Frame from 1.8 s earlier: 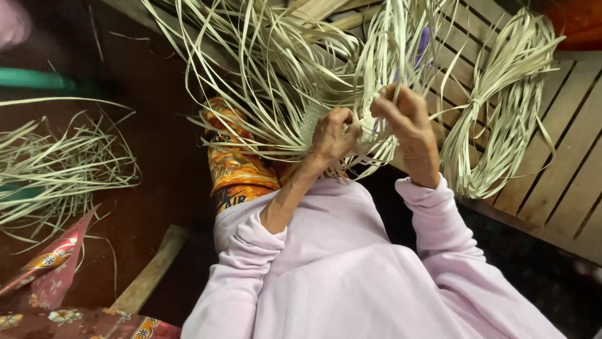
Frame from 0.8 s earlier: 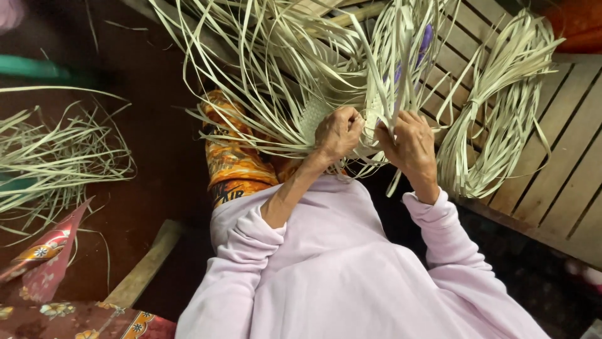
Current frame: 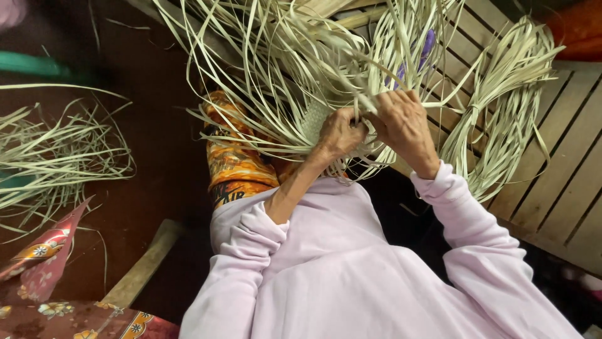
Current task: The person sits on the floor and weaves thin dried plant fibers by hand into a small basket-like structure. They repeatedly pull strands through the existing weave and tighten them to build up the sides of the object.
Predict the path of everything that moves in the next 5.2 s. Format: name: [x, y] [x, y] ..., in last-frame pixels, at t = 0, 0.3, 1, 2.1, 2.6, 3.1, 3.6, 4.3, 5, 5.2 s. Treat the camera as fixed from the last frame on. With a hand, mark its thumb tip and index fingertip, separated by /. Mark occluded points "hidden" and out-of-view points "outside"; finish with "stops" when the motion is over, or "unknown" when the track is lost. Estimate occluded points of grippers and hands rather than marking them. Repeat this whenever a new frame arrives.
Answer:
left hand: [365, 125]/[368, 127] [360, 125]/[360, 128] [362, 124]/[363, 126] [359, 122]/[357, 130] [369, 123]/[362, 121] [372, 122]/[363, 120] [372, 121]/[373, 118] [370, 121]/[365, 130] [366, 104]/[358, 101] [349, 122]/[347, 129]
right hand: [371, 117]/[379, 115] [385, 110]/[387, 119] [371, 105]/[369, 112] [566, 22]/[569, 30] [367, 129]/[360, 123] [362, 130]/[353, 130] [367, 123]/[369, 113] [372, 143]/[383, 144] [479, 156]/[475, 162] unknown

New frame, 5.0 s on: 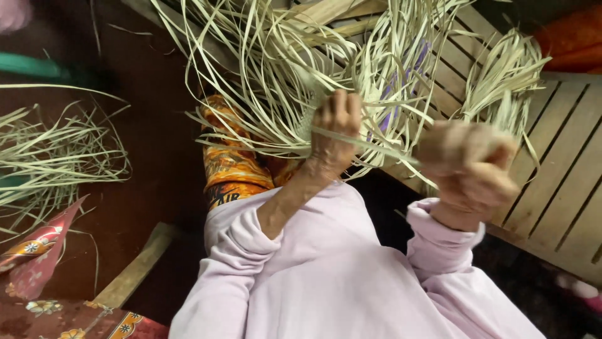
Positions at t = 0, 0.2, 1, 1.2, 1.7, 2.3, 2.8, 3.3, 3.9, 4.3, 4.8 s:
left hand: [364, 108]/[356, 105] [347, 126]/[345, 132] [349, 131]/[354, 132] [356, 129]/[354, 135] [362, 134]/[360, 137] [353, 129]/[352, 131] [358, 123]/[356, 130] [362, 130]/[360, 131] [353, 126]/[350, 130] stops

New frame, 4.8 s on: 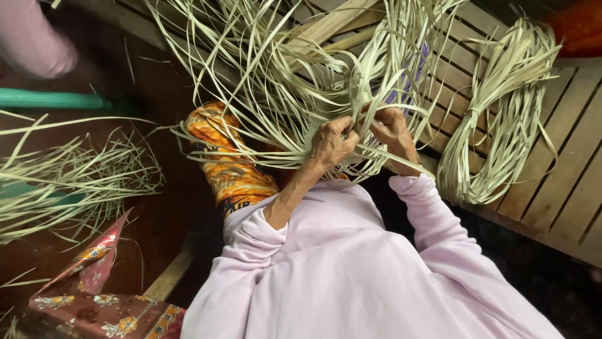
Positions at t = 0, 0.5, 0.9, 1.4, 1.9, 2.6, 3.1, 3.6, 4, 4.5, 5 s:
left hand: [353, 135]/[351, 138] [351, 135]/[354, 139] [352, 129]/[352, 132] [350, 130]/[345, 138] [352, 129]/[343, 140] [351, 127]/[347, 121] [355, 124]/[351, 115] [352, 129]/[347, 125] [351, 127]/[350, 129] [362, 125]/[359, 134] [357, 127]/[341, 129]
right hand: [361, 117]/[357, 116] [373, 123]/[370, 128] [353, 149]/[355, 130] [536, 115]/[525, 122] [464, 94]/[507, 83] [352, 124]/[353, 121] [352, 125]/[350, 118] [353, 126]/[351, 121] [351, 131]/[356, 130] [397, 130]/[395, 131] [547, 116]/[538, 116]

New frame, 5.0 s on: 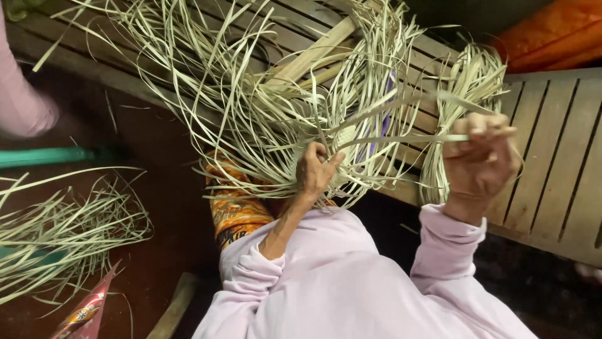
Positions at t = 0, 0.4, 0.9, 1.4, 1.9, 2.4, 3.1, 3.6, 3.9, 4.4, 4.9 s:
left hand: [339, 153]/[325, 156] [360, 169]/[356, 164] [329, 160]/[325, 166] [329, 162]/[331, 162] [328, 160]/[332, 159] [333, 160]/[334, 162] [336, 159]/[337, 161] [339, 158]/[337, 161] [336, 160]/[337, 160] [341, 155]/[340, 163] [345, 158]/[344, 159]
right hand: [501, 132]/[493, 133] [385, 168]/[381, 167] [575, 132]/[561, 125] [340, 141]/[338, 139] [342, 168]/[340, 166] [357, 162]/[354, 160] [342, 172]/[345, 174] [344, 141]/[345, 148] [339, 153]/[340, 150] [349, 165]/[350, 169] [347, 148]/[344, 156]

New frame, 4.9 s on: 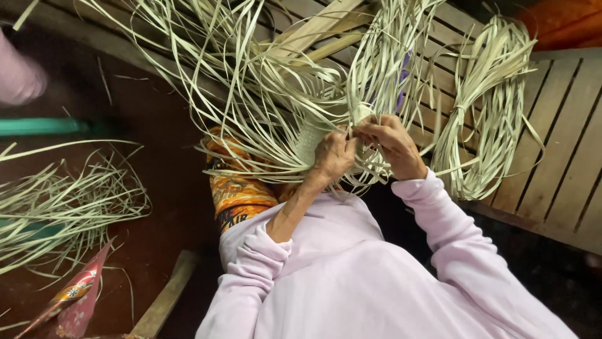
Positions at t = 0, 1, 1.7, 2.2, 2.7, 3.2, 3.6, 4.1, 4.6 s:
partly woven fiber basket with loose strands: [334, 130] [329, 132] [335, 129] [337, 129] [343, 102] [313, 110] [316, 113] [313, 116] [311, 122]
left hand: [356, 139]/[354, 140] [352, 139]/[350, 138] [348, 134]/[346, 141] [353, 133]/[343, 148] [369, 109]/[364, 115] [329, 143]/[329, 141] [337, 143]/[336, 143] [337, 145]/[336, 150] [337, 143]/[336, 149]
right hand: [362, 126]/[357, 135] [350, 127]/[352, 133] [424, 86]/[429, 92] [449, 64]/[479, 41] [350, 138]/[374, 108] [332, 149]/[338, 131] [341, 145]/[341, 138] [337, 145]/[340, 140] [342, 155]/[347, 152]

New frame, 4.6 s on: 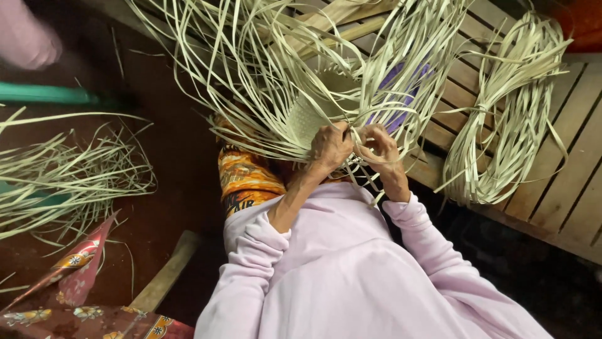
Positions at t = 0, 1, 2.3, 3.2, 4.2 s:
left hand: [350, 133]/[348, 140] [348, 133]/[337, 140] [336, 134]/[340, 138] [339, 137]/[338, 139] [342, 138]/[342, 141]
right hand: [353, 146]/[358, 143] [505, 163]/[506, 165] [339, 126]/[341, 123] [352, 152]/[349, 154] [350, 136]/[352, 133]

